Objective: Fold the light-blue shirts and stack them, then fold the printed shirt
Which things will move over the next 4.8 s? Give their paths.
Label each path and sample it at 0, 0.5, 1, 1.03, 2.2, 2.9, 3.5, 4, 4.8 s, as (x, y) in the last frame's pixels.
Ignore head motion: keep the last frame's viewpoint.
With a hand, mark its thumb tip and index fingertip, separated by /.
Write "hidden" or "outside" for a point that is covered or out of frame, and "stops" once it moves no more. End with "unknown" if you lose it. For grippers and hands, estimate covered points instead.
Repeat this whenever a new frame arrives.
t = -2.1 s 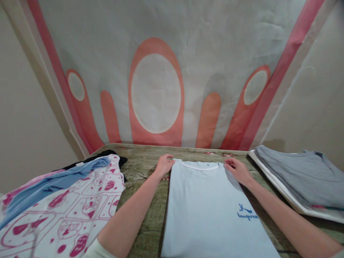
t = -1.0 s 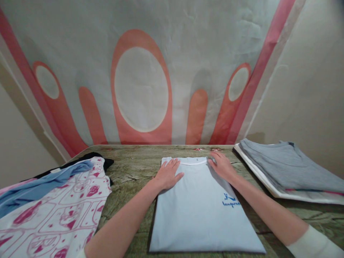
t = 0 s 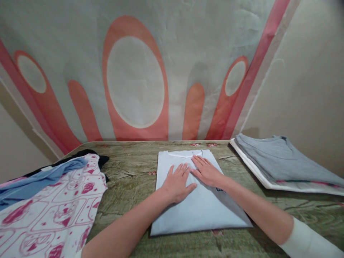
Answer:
light-blue T-shirt with dark blue logo: (193, 186) (190, 181) (185, 177) (185, 177) (184, 173) (187, 167) stops
left hand: (197, 185)/(193, 169) (191, 177)/(189, 164) (186, 172)/(184, 160) (186, 172)/(184, 160) (193, 182)/(194, 170) (201, 189)/(204, 178) (213, 210)/(220, 199) (214, 211)/(214, 187) (218, 214)/(221, 195)
right hand: (193, 170)/(192, 158) (206, 155)/(207, 147) (196, 173)/(196, 160) (198, 171)/(199, 159) (207, 177)/(202, 164) (208, 176)/(203, 165) (210, 173)/(204, 163) (217, 216)/(211, 188) (236, 189)/(228, 188)

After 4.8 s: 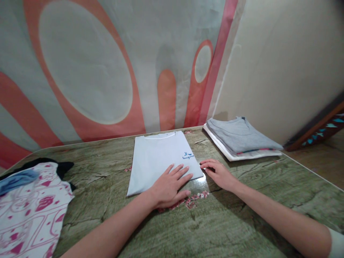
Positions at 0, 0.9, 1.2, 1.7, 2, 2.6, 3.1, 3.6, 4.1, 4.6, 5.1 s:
left hand: (191, 193)/(194, 176) (199, 175)/(197, 161) (200, 178)/(197, 161) stops
right hand: (206, 169)/(201, 169) (203, 164)/(198, 155) (202, 165)/(197, 156) (201, 167)/(196, 157) (201, 166)/(196, 160) (202, 173)/(198, 162) (207, 166)/(201, 166) (210, 166)/(201, 171) (208, 165)/(196, 161) (195, 159)/(186, 154) (179, 152)/(180, 144)

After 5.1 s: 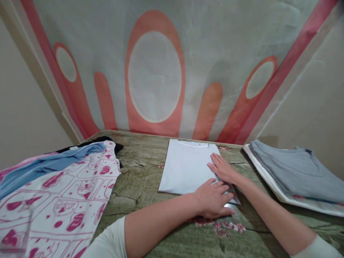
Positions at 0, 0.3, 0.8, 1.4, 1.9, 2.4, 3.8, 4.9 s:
left hand: (237, 214)/(235, 196) (224, 199)/(219, 180) (173, 178)/(171, 166) (163, 178)/(160, 181) (168, 179)/(162, 183) (168, 183)/(160, 188) (170, 183)/(166, 183) (166, 184)/(159, 189)
right hand: (210, 164)/(212, 156) (209, 161)/(212, 153) (209, 161)/(212, 154) (210, 161)/(213, 153) (183, 179)/(177, 169) (181, 183)/(177, 172) unknown

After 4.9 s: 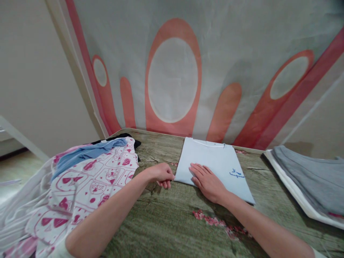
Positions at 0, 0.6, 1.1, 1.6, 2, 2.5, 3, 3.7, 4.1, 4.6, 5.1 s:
light-blue T-shirt with dark blue logo: (211, 166) (212, 166) (210, 164) (205, 181) (204, 182) (202, 181) (200, 181) (199, 183) (201, 183) (201, 182) (203, 180)
left hand: (179, 179)/(171, 183) (197, 194)/(193, 173) (196, 199)/(192, 175) (193, 176)/(194, 165) (193, 159)/(190, 150) (182, 152)/(181, 144) (194, 162)/(192, 152) unknown

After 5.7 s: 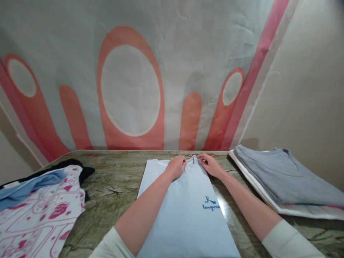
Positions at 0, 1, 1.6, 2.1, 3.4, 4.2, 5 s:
light-blue T-shirt with dark blue logo: (180, 202) (179, 200) (181, 205) (180, 207) (177, 209) (177, 210) (177, 212)
left hand: (187, 163)/(186, 164) (187, 161)/(187, 159) (210, 189)/(203, 175) (211, 193)/(205, 178) (151, 168)/(152, 159) (151, 168)/(153, 164) (146, 181)/(152, 177)
right hand: (200, 162)/(197, 158) (197, 158)/(197, 155) (202, 163)/(198, 160) (200, 159)/(200, 162) (198, 169)/(191, 162) (194, 188)/(184, 190) (196, 190)/(184, 190)

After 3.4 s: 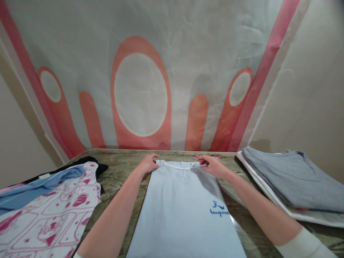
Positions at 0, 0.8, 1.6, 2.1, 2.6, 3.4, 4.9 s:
light-blue T-shirt with dark blue logo: (183, 206) (183, 207) (183, 209) (183, 208) (183, 206) (186, 205) (192, 202)
left hand: (158, 167)/(159, 158) (158, 166)/(160, 163) (154, 178)/(159, 175) (158, 180)/(162, 175) (161, 166)/(163, 161) (164, 162)/(167, 161) (206, 156)/(205, 156)
right hand: (204, 169)/(197, 162) (199, 186)/(190, 188) (201, 189)/(189, 188) (200, 188)/(188, 185) (205, 171)/(205, 173) (206, 164)/(203, 168) (245, 237)/(222, 224)

